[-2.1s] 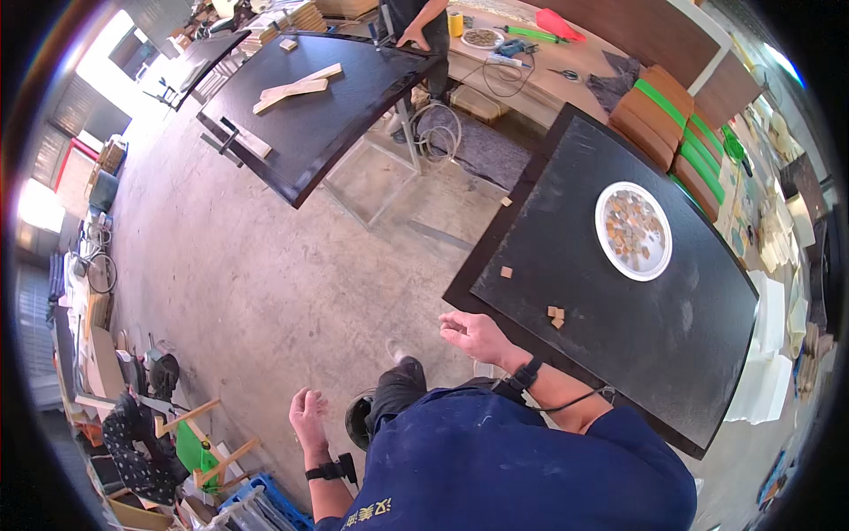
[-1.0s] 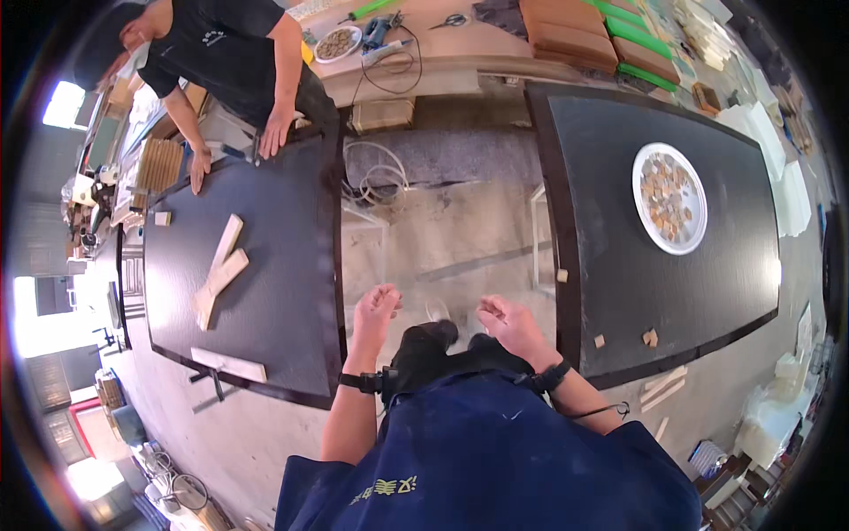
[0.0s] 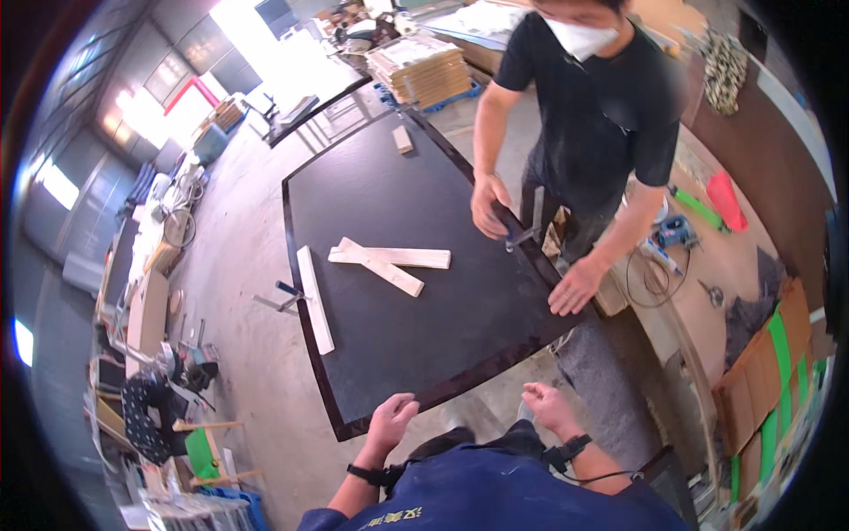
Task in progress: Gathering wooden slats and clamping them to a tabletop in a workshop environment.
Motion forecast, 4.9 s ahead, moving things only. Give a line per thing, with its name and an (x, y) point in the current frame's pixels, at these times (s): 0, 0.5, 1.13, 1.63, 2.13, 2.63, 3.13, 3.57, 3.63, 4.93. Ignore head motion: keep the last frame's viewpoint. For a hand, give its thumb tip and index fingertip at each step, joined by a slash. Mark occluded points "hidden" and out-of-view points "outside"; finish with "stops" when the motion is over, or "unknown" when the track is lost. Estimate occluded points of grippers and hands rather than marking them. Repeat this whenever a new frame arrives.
left hand: (414, 406)/(412, 399) (320, 447)/(322, 442) (310, 496)/(312, 495) (272, 447)/(275, 448) (258, 409)/(258, 405) (236, 322)/(240, 326) (219, 253)/(221, 255) (229, 262)/(230, 264) (228, 253)/(229, 256) (244, 168)/(244, 169)
right hand: (525, 396)/(528, 387) (422, 437)/(428, 426) (346, 450)/(350, 441) (299, 412)/(308, 404) (282, 340)/(292, 335) (300, 273)/(307, 275) (320, 286)/(324, 289) (283, 175)/(288, 179) (280, 171)/(284, 175) (292, 120)/(294, 121)

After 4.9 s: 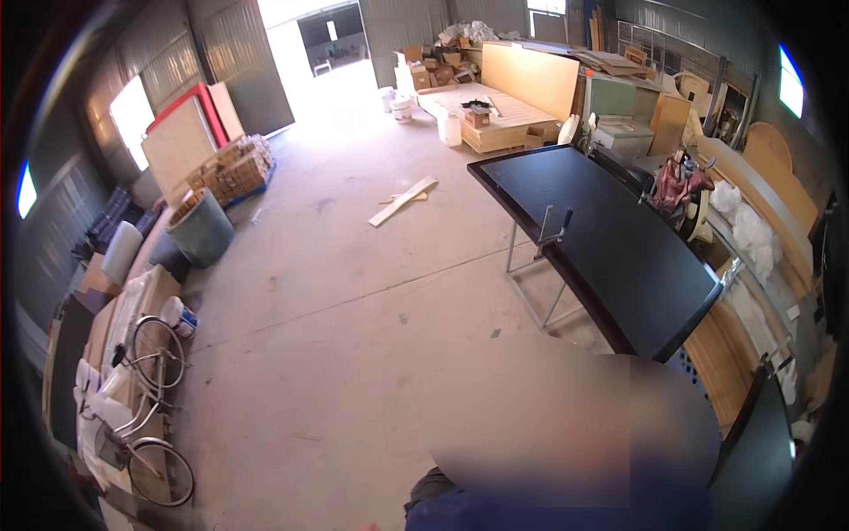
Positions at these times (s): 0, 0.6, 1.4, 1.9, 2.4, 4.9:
black handheld power sander: (475, 105) (475, 105) (475, 105) (475, 105) (475, 105) (453, 231)
left hand: (369, 515)/(367, 515) (335, 345)/(335, 352) (368, 167)/(368, 172) (415, 127)/(414, 132) (462, 109)/(460, 109) (454, 213)/(458, 210)
right hand: (545, 423)/(548, 426) (490, 360)/(492, 360) (473, 236)/(473, 239) (490, 134)/(490, 139) (441, 150)/(438, 153) (352, 221)/(351, 224)

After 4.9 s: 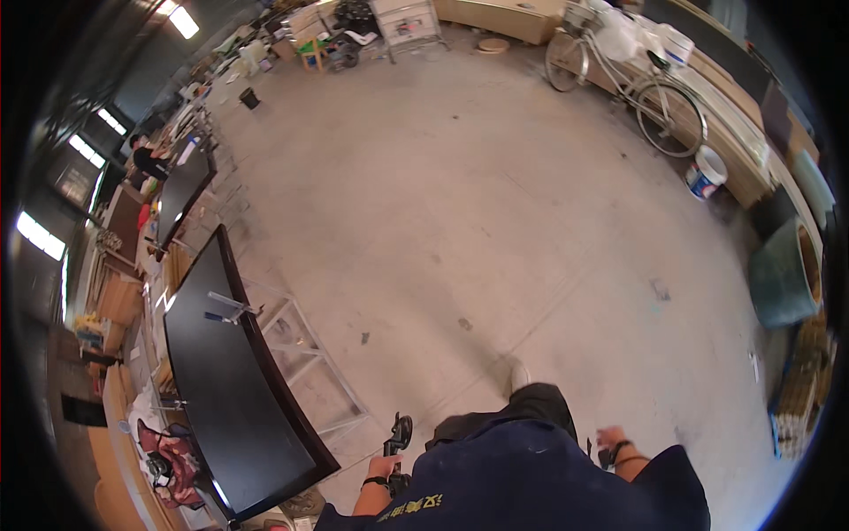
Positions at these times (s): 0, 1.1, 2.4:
black handheld power sander: (397, 441) (323, 204) (268, 120)
left hand: (393, 462)/(389, 469) (321, 231)/(319, 237) (275, 127)/(271, 129)
right hand: (587, 440)/(587, 436) (481, 203)/(485, 206) (336, 67)/(338, 69)

